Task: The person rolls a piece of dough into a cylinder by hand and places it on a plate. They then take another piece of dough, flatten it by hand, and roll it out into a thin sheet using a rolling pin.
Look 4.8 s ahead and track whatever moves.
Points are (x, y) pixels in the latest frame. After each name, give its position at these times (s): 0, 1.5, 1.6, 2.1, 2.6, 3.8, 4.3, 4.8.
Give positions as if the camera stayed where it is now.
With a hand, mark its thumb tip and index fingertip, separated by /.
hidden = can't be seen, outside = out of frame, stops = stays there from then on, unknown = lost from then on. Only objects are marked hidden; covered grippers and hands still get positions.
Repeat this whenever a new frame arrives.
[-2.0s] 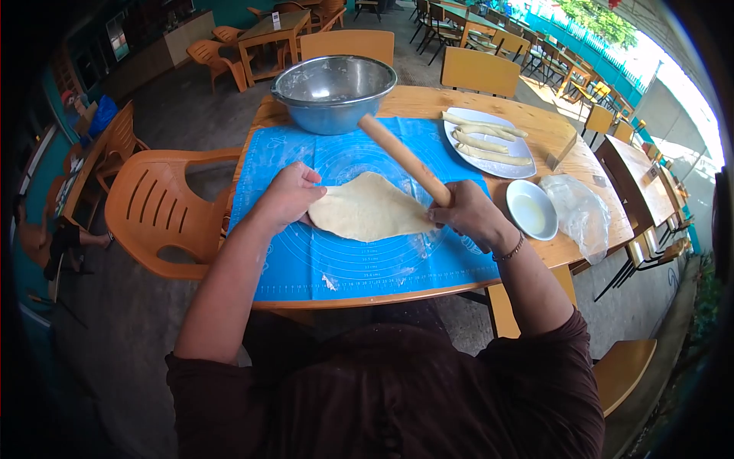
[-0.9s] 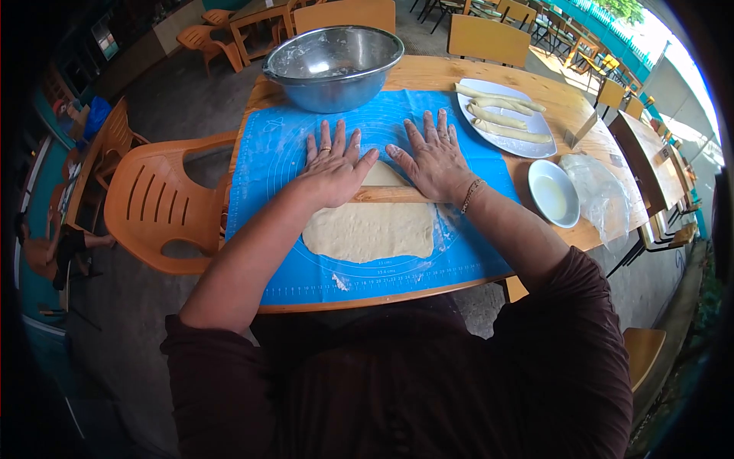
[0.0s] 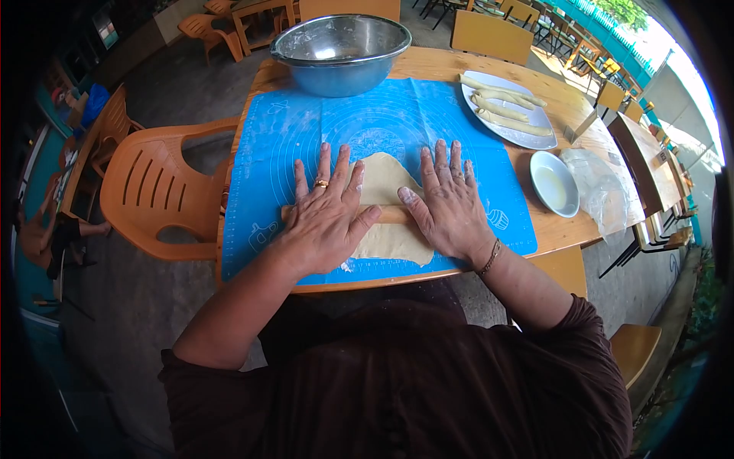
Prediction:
wooden rolling pin: (369, 215) (386, 191) (382, 200) (368, 216) (380, 169) (372, 200) (386, 166) (390, 179)
flat sheet of dough: (373, 217) (373, 215) (375, 219) (375, 218) (375, 207) (379, 205) (379, 196) (384, 198)
left hand: (372, 209)/(354, 163) (374, 146)/(347, 120) (372, 164)/(350, 132) (362, 204)/(342, 156) (360, 111)/(336, 94) (384, 164)/(368, 125) (382, 86)/(365, 97) (357, 195)/(352, 175)
right hand: (404, 195)/(433, 149) (407, 145)/(432, 112) (403, 164)/(426, 121) (396, 214)/(415, 155) (401, 132)/(428, 112) (394, 201)/(419, 149) (408, 121)/(426, 107) (443, 185)/(438, 172)

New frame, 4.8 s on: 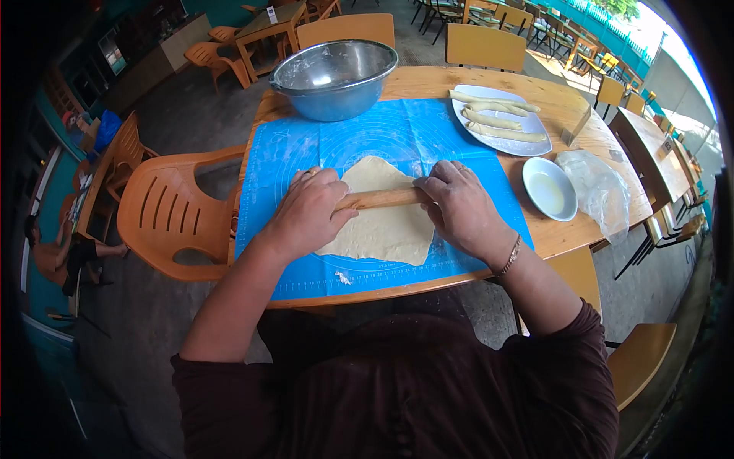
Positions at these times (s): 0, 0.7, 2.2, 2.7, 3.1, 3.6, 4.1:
wooden rolling pin: (380, 199) (360, 230) (338, 216) (334, 182) (333, 171) (339, 159) (377, 196)
flat sheet of dough: (376, 217) (372, 215) (361, 208) (362, 207) (364, 200) stops
left hand: (350, 215)/(344, 197) (382, 205)/(344, 167) (338, 212)/(292, 182) (299, 156)/(270, 147) (289, 138)/(269, 135) (322, 178)/(308, 161) (366, 175)/(345, 169)
right hand: (430, 200)/(425, 188) (381, 203)/(395, 157) (357, 188)/(368, 144) (349, 143)/(376, 118) (361, 115)/(375, 111) (390, 151)/(380, 139) (398, 168)/(404, 166)

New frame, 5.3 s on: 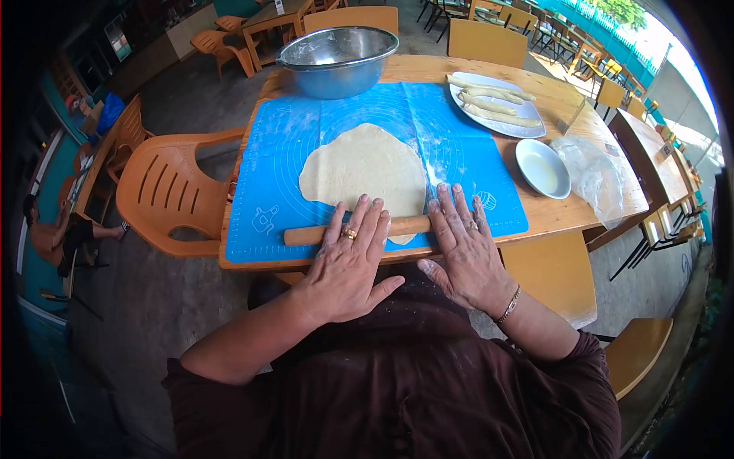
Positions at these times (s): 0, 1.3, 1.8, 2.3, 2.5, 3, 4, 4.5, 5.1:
wooden rolling pin: (372, 229) (489, 103) (442, 115) (394, 35) (328, 74) (433, 138) (499, 56) (432, 128) (421, 133)
flat sheet of dough: (366, 180) (366, 178) (400, 187) (413, 149) (380, 168) (387, 165) (402, 136) (388, 165) (389, 162)
left hand: (399, 276)/(380, 214) (368, 125)/(359, 122) (407, 126)/(401, 116) (362, 152)/(362, 152) (319, 179)/(310, 178) (365, 145)/(340, 134) (353, 72)/(361, 77) (352, 175)/(337, 154) (362, 179)/(343, 160)
right hand: (423, 259)/(440, 200) (468, 165)/(466, 164) (422, 184)/(431, 181) (417, 90)/(418, 83) (366, 116)/(365, 109) (447, 186)/(465, 190) (459, 90)/(462, 93) (447, 180)/(449, 171) (442, 184)/(453, 169)

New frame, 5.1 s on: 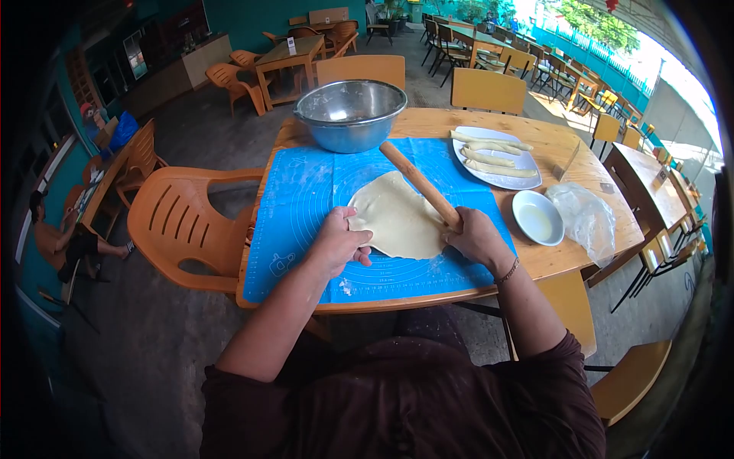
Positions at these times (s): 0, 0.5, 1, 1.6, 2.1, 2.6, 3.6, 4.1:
wooden rolling pin: (427, 190) (388, 225) (394, 225) (385, 239) (370, 274) (373, 291) (396, 203) (393, 213)
flat sheet of dough: (397, 218) (384, 231) (390, 232) (386, 234) (384, 240) (384, 240) (388, 249) (383, 250)
left hand: (373, 234)/(355, 214) (363, 180)/(344, 153) (396, 193)/(379, 172) (387, 220)/(373, 202) (362, 305)/(359, 263) (344, 297)/(354, 281) (396, 180)/(380, 167) (389, 205)/(375, 181)
right hand: (444, 237)/(455, 223) (418, 240)/(425, 230) (420, 207)/(439, 181) (410, 237)/(432, 199) (414, 309)/(425, 260) (438, 306)/(421, 279) (416, 193)/(428, 176) (408, 223)/(426, 185)

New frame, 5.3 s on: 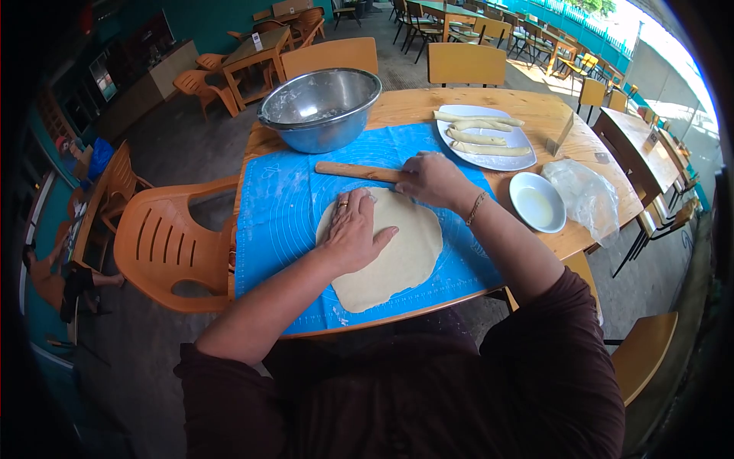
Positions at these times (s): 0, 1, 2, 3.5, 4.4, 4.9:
wooden rolling pin: (381, 174) (352, 232) (338, 205) (355, 196) (378, 260) (380, 260)
left hand: (392, 229)/(370, 195) (339, 210)/(307, 182) (300, 156)/(287, 157) (319, 208)/(311, 193) (357, 191)/(344, 188) (358, 189)/(340, 181)
right hand: (405, 175)/(414, 176) (357, 199)/(368, 167) (357, 136)/(371, 141) (417, 206)/(414, 187) (428, 279)/(433, 259) (429, 277)/(432, 261)

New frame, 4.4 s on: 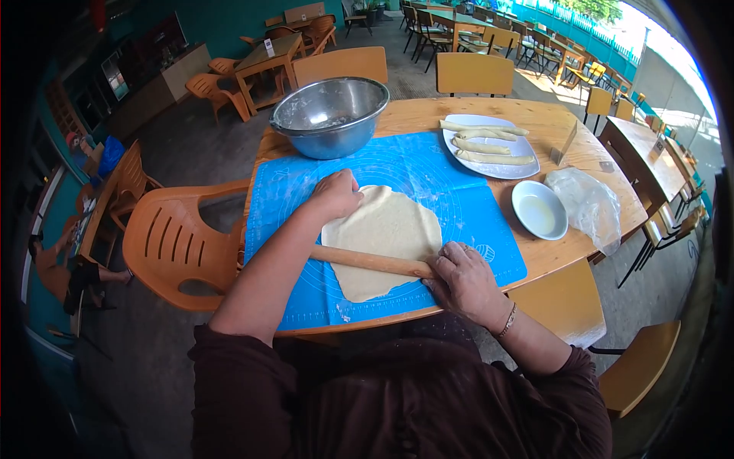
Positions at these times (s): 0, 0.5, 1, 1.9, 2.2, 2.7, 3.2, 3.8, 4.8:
wooden rolling pin: (382, 263) (383, 263) (387, 261) (400, 243) (402, 218) (404, 232) (417, 208) (457, 195) (477, 186)
left hand: (364, 196)/(352, 193) (365, 194)/(347, 186) (354, 191)/(342, 186) (328, 228)/(319, 208) (333, 192)/(325, 177) (413, 214)/(401, 186) (446, 179)/(424, 155) (424, 216)/(411, 192) (403, 250)/(386, 216)
right hand: (429, 282)/(435, 263) (431, 280)/(434, 265) (430, 282)/(433, 261) (453, 274)/(459, 259) (452, 256)/(455, 238) (423, 259)/(439, 222) (440, 240)/(453, 206) (471, 214)/(478, 208) (425, 196)/(434, 195)

